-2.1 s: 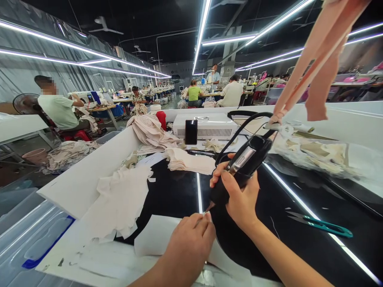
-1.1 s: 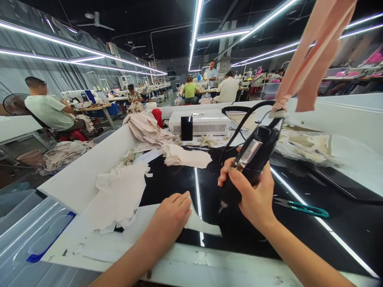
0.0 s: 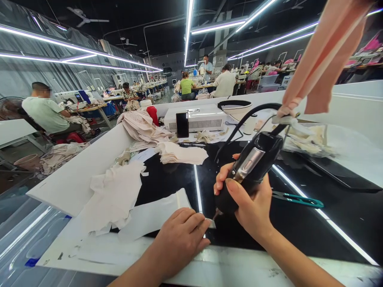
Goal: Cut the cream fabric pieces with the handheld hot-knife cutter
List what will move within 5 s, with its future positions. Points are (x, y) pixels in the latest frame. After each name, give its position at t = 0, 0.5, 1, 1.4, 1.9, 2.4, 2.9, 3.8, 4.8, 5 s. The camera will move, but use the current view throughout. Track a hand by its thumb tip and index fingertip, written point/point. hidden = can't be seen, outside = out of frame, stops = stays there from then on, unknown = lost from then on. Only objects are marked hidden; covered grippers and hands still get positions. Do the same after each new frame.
black handheld hot-knife cutter: (251, 167) (254, 166) (252, 166) (252, 165) (251, 165) (250, 165) (256, 170) (266, 173) (252, 165) (254, 166)
right hand: (224, 176)/(234, 167) (225, 177)/(236, 162) (224, 175)/(234, 163) (223, 175)/(235, 165) (223, 174)/(235, 168) (220, 174)/(233, 169) (227, 179)/(238, 161) (234, 182)/(247, 164) (221, 172)/(235, 157) (224, 175)/(239, 158)

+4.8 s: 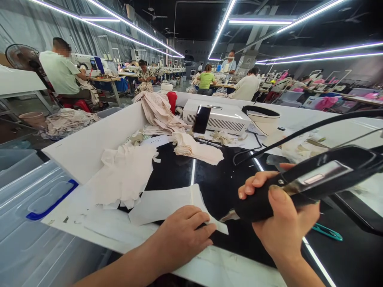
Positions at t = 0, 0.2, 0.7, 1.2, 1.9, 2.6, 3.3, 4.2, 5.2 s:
black handheld hot-knife cutter: (308, 182) (310, 184) (315, 188) (290, 187) (303, 183) (280, 161) (264, 163) (260, 170) (255, 176)
cream fabric piece: (174, 203) (172, 203) (172, 202) (171, 203) (176, 201) (189, 228) (181, 223) stops
left hand: (215, 237)/(215, 229) (213, 235)/(214, 228) (212, 236)/(214, 227) (213, 235)/(212, 228) (200, 221)/(203, 218) (202, 208)/(212, 205) (198, 221)/(206, 206) (200, 224)/(213, 204) (201, 225)/(218, 200)
right hand: (260, 180)/(280, 167) (264, 183)/(285, 169) (266, 184)/(286, 171) (252, 186)/(269, 172) (262, 182)/(280, 171) (253, 159)/(265, 159) (241, 164)/(249, 161) (237, 172)/(243, 167) (231, 176)/(236, 170)

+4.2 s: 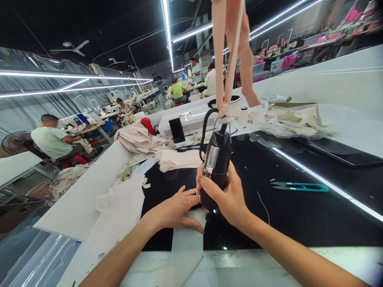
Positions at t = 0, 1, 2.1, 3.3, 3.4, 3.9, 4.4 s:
black handheld hot-knife cutter: (215, 165) (214, 173) (229, 172) (223, 158) (215, 154) (207, 156) (205, 156)
cream fabric piece: (188, 243) (189, 242) (184, 234) (192, 237) stops
left hand: (205, 235)/(211, 208) (206, 235)/(213, 202) (180, 214)/(190, 212) (192, 216)/(199, 214) stops
right hand: (197, 176)/(205, 168) (194, 181)/(200, 173) (206, 176)/(215, 162) (201, 166)/(213, 154) (195, 162)/(207, 153) (189, 164)/(198, 158) (188, 164)/(197, 159)

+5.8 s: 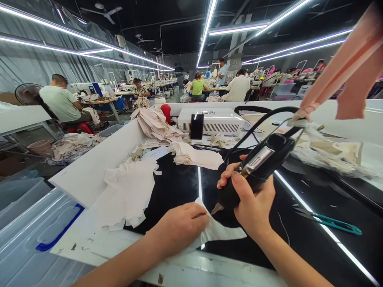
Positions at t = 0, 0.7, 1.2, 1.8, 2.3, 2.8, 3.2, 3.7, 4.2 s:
black handheld hot-knife cutter: (256, 168) (251, 170) (261, 173) (310, 190) (290, 181) (276, 178) (264, 176) (294, 177) (318, 173)
cream fabric piece: (196, 233) (194, 232) (194, 232) (182, 224) (180, 223) (179, 225) (179, 226) (179, 221) (201, 215)
left hand: (204, 223)/(211, 223) (202, 222)/(210, 224) (201, 222)/(209, 224) (221, 238)/(225, 238) (210, 237)/(222, 235) (215, 236)/(223, 234) (215, 236)/(223, 234) (215, 228)/(221, 226) (206, 209)/(203, 218)
right hand: (229, 170)/(240, 163) (227, 172)/(237, 164) (234, 176)/(245, 168) (265, 190)/(278, 177) (252, 182)/(263, 173) (242, 180)/(253, 171) (235, 178)/(246, 170) (255, 177)/(267, 171) (320, 224)/(325, 223)

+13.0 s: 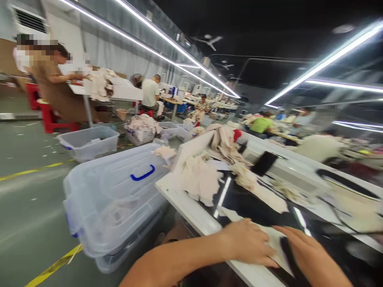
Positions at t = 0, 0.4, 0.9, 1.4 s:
cream fabric piece: (266, 238) (257, 235) (258, 235) (261, 235)
left hand: (281, 274)/(274, 261) (271, 267)/(269, 257) (266, 264)/(271, 259) (278, 277)/(274, 270)

